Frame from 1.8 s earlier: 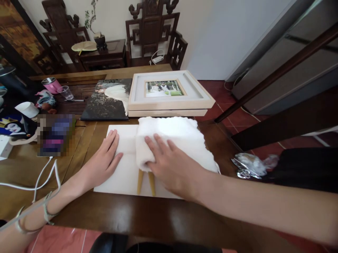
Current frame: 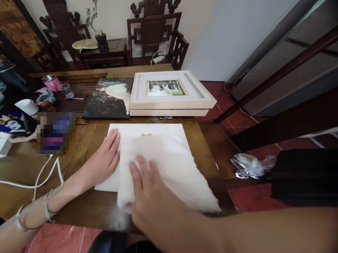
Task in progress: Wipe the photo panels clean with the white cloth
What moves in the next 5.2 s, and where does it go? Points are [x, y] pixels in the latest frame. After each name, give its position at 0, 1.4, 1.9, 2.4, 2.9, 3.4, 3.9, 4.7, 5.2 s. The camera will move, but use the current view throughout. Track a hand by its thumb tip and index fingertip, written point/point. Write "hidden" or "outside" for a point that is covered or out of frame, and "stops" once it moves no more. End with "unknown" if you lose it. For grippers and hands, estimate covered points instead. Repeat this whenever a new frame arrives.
white cloth: [161, 177] [175, 156] [138, 127] [181, 134] [141, 137] [184, 140] [177, 146] [191, 135] [206, 155]
left hand: [120, 152]/[123, 133] [124, 150]/[123, 136] [120, 149]/[121, 148] [122, 151]/[122, 136] [116, 142]/[116, 123] [124, 151]/[120, 133] stops
right hand: [130, 203]/[130, 189] [160, 189]/[154, 183] [125, 142]/[123, 146] [175, 141]/[175, 148] [132, 166]/[127, 163] [187, 167]/[178, 172] [160, 152]/[155, 155] [184, 140]/[180, 148] [187, 195]/[176, 185]

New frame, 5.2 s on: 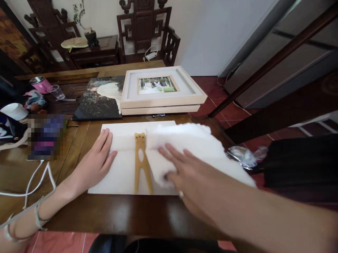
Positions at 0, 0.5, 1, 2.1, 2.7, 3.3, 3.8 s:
white cloth: [195, 151] [183, 140] [192, 180] [188, 151] [183, 146] [178, 143] [180, 177]
right hand: [179, 193]/[168, 184] [181, 167]/[166, 167] [192, 213]/[171, 215] [178, 189]/[167, 183] [173, 178]/[164, 175] [169, 173]/[160, 168] [158, 210]/[155, 200]

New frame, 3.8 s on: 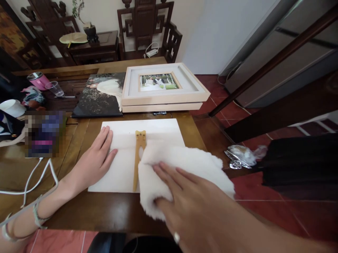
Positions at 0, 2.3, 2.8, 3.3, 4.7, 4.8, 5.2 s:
white cloth: [184, 176] [209, 204] [193, 132] [212, 187] [207, 190] [206, 188] [193, 182]
right hand: [161, 209]/[157, 199] [177, 234]/[177, 231] [198, 155]/[190, 164] [199, 216]/[192, 223] [182, 221]/[184, 219] [179, 217]/[180, 217] [167, 216]/[168, 208]

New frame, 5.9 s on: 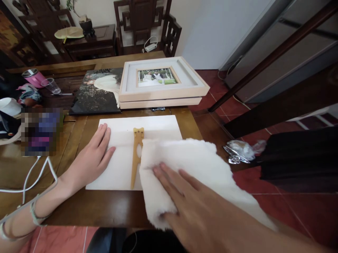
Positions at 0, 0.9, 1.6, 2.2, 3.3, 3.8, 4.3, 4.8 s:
white cloth: [190, 179] [189, 188] [184, 165] [185, 151] [179, 171] [182, 149] [173, 121] [157, 170]
right hand: [160, 213]/[164, 209] [165, 227]/[164, 216] [168, 202]/[161, 193] [160, 189]/[158, 177] [165, 202]/[162, 199] [154, 177]/[155, 176] [165, 148]/[154, 149] [140, 200]/[139, 199]

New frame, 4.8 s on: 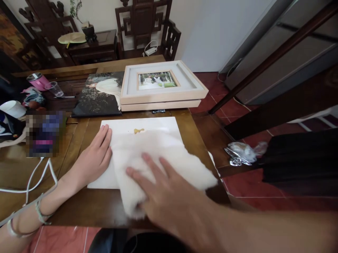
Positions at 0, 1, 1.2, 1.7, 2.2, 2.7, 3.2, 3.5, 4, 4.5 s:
white cloth: [157, 171] [144, 129] [130, 145] [151, 155] [127, 122] [181, 138] [162, 136] [148, 167] [139, 128] [141, 161]
left hand: [114, 148]/[113, 129] [108, 145]/[109, 128] [92, 132]/[97, 120] [108, 147]/[112, 132] [109, 146]/[113, 133] [109, 146]/[111, 131] [109, 147]/[112, 131] [108, 148]/[112, 131] [105, 149]/[110, 131] [106, 150]/[111, 132]
right hand: [141, 200]/[140, 199] [127, 148]/[123, 146] [111, 174]/[110, 166] [134, 188]/[133, 189] [122, 137]/[118, 141] [177, 170]/[164, 166] [150, 160]/[138, 153] [120, 194]/[124, 188] [122, 150]/[118, 147] [131, 193]/[116, 184]

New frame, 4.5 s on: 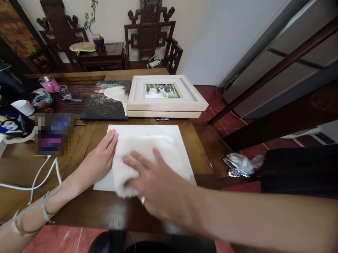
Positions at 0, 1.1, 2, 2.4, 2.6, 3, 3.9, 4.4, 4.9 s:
white cloth: [149, 163] [144, 127] [158, 165] [141, 154] [163, 187] [194, 149] [185, 156] [167, 179] hidden
white-backed photo panel with wooden stand: [144, 159] [144, 159] [144, 159] [145, 157] [145, 159] [152, 166] [145, 184] [124, 213] [168, 117]
left hand: [115, 152]/[120, 135] [122, 151]/[127, 139] [120, 151]/[122, 139] [107, 138]/[111, 133] [110, 141]/[111, 132] [112, 141]/[110, 134] [117, 161]/[104, 152] [67, 166]/[85, 148] [82, 206]/[87, 166]
right hand: [139, 193]/[125, 184] [136, 138]/[131, 144] [152, 195]/[142, 189] [133, 190]/[126, 184] [164, 233]/[156, 229] [199, 178]/[185, 182] [170, 227]/[167, 187] [176, 226]/[162, 208] unknown

